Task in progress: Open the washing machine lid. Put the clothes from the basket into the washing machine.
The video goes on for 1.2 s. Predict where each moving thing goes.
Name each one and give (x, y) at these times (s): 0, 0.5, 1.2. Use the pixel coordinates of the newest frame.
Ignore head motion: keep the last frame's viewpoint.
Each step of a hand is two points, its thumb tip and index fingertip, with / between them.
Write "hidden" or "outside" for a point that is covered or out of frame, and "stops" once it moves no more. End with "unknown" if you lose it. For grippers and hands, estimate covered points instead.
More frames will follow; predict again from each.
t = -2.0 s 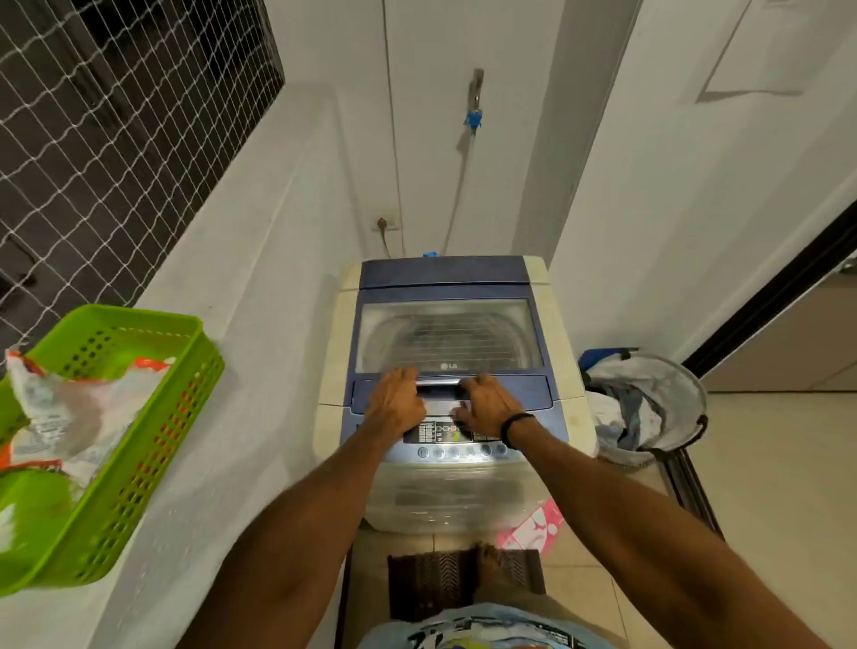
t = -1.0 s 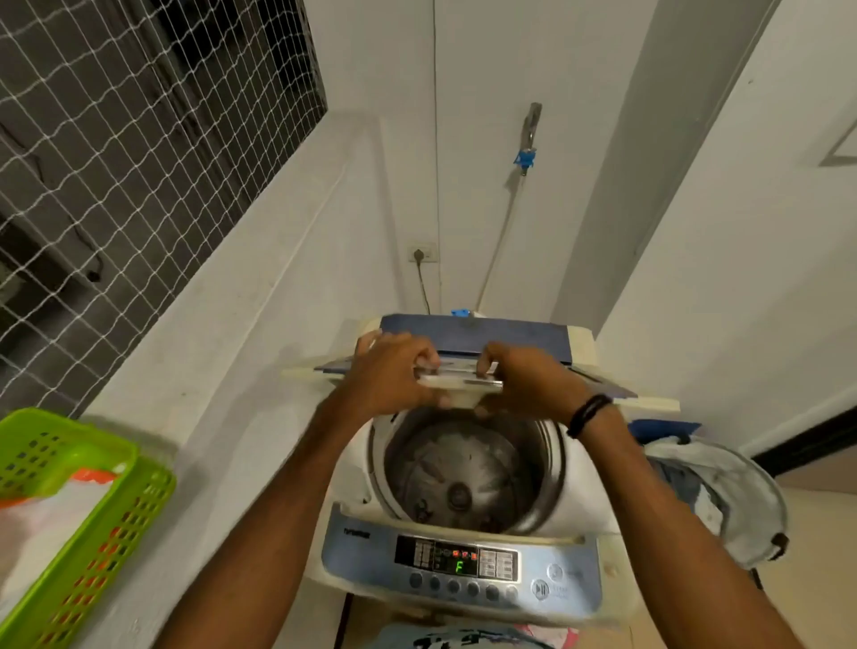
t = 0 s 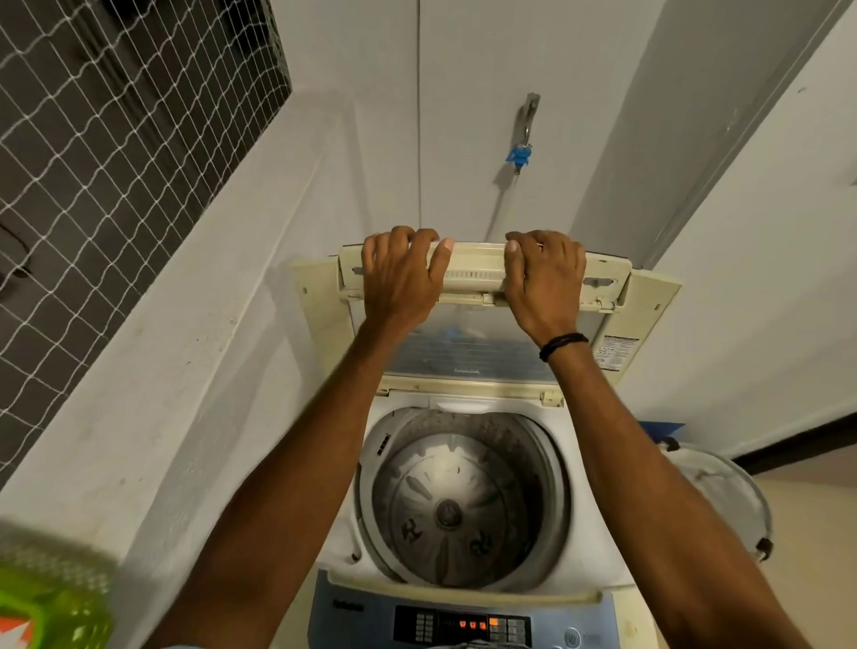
left hand: (443, 244)/(430, 244) (441, 263)/(419, 230) (558, 582)/(562, 569)
right hand: (520, 241)/(514, 243) (531, 324)/(539, 297) (651, 557)/(637, 541)

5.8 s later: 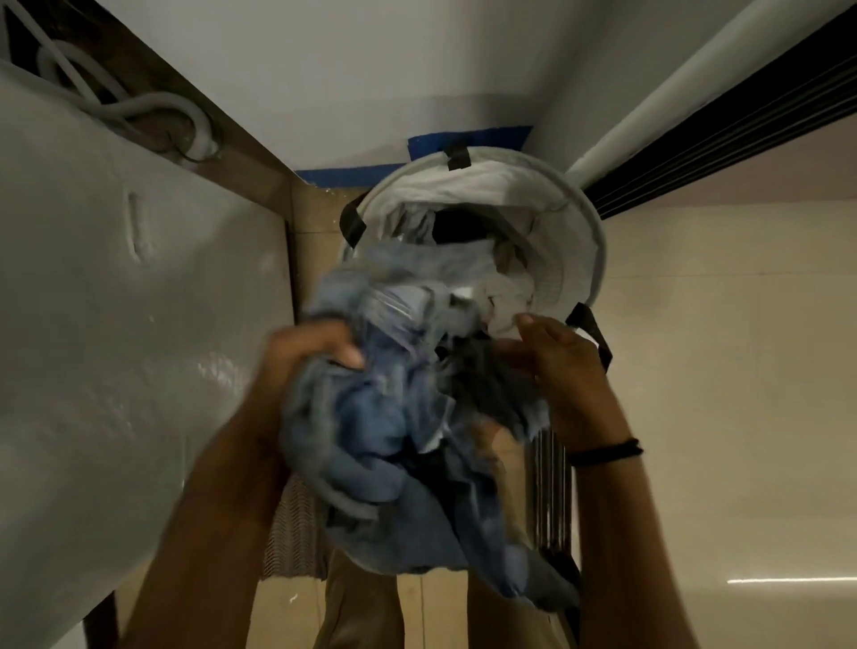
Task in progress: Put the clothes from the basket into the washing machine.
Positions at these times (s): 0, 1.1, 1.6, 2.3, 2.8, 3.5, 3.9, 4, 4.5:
blue denim garment: (408, 415) (308, 435) hidden outside outside stops
white cloth: (498, 297) (498, 297) (498, 297) (498, 297) (498, 297) (419, 279) (431, 269) (447, 261) hidden
right hand: (515, 323)/(506, 327) (330, 371)/(307, 381) unknown

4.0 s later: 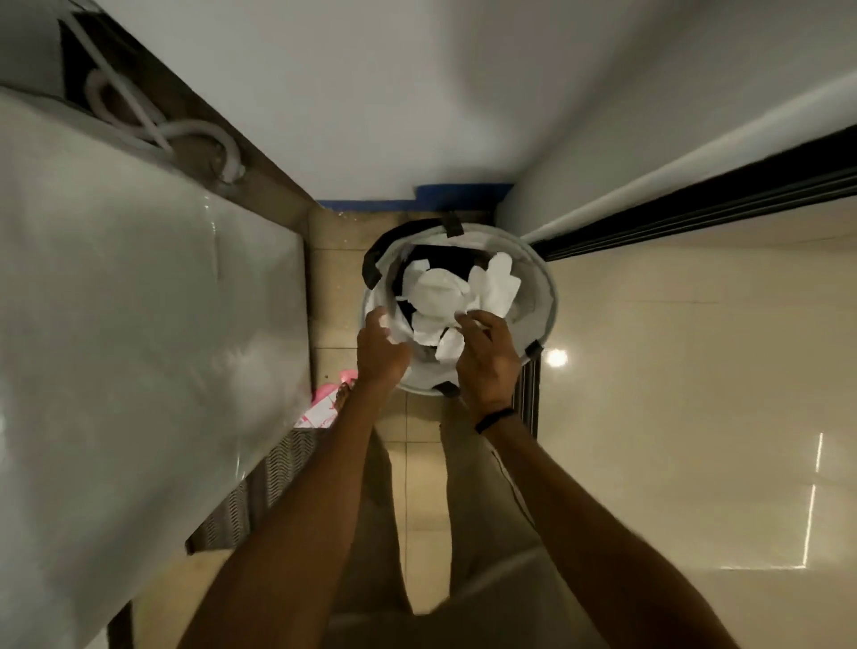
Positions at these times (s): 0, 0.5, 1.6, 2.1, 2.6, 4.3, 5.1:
white cloth: (453, 305) (405, 355) outside outside outside outside hidden
white garment: hidden (463, 329) (463, 329) (463, 329) (463, 329) (150, 402) outside
left hand: (412, 344)/(392, 316) (215, 360)/(289, 310) outside outside (401, 341)/(398, 328) outside outside
right hand: (471, 333)/(463, 315) (715, 423)/(649, 403) outside (80, 367)/(81, 385) (454, 349)/(449, 357) outside outside

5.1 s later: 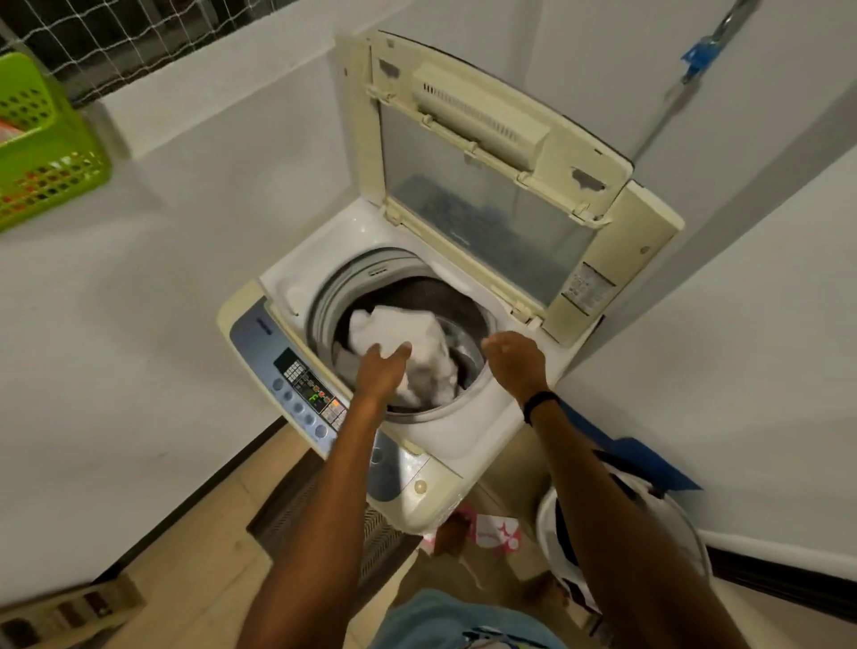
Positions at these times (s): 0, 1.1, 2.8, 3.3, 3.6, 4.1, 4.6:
white garment: (406, 351) hidden (387, 372) stops
black garment: hidden (588, 508) hidden hidden (394, 129) (416, 275) (415, 302)
left hand: (416, 347)/(399, 351) (594, 514)/(601, 514) unknown
right hand: (495, 345)/(492, 355) (610, 503)/(622, 510) unknown

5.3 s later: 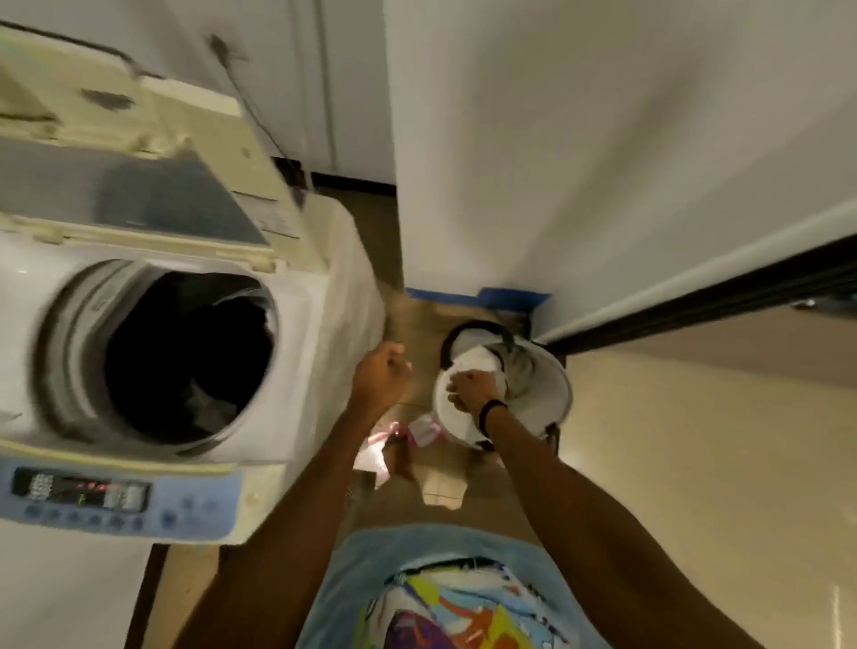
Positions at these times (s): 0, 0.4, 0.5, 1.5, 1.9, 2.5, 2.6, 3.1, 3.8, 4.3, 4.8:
white towel-like cloth: (479, 375) (479, 375) (482, 373) (494, 393) (490, 376) (275, 293) (192, 282) (264, 325) (205, 403) stops
left hand: (407, 368)/(403, 356) (472, 367)/(472, 367) (478, 368)/(478, 367) (509, 403)/(480, 364) (482, 374)/(486, 363) (54, 385)/(108, 387) outside/(46, 376) (157, 383)/(139, 386) (467, 365)/(465, 368) (487, 371)/(485, 371) (484, 378)/(482, 379)
right hand: (451, 384)/(448, 387) (504, 389)/(501, 398) (501, 376)/(500, 383) (526, 382)/(519, 392) (548, 350)/(543, 354) (184, 365)/(157, 357) (109, 354)/(93, 327) (208, 333)/(210, 334) (481, 395)/(477, 397) (489, 382)/(497, 374) (511, 376)/(507, 383)

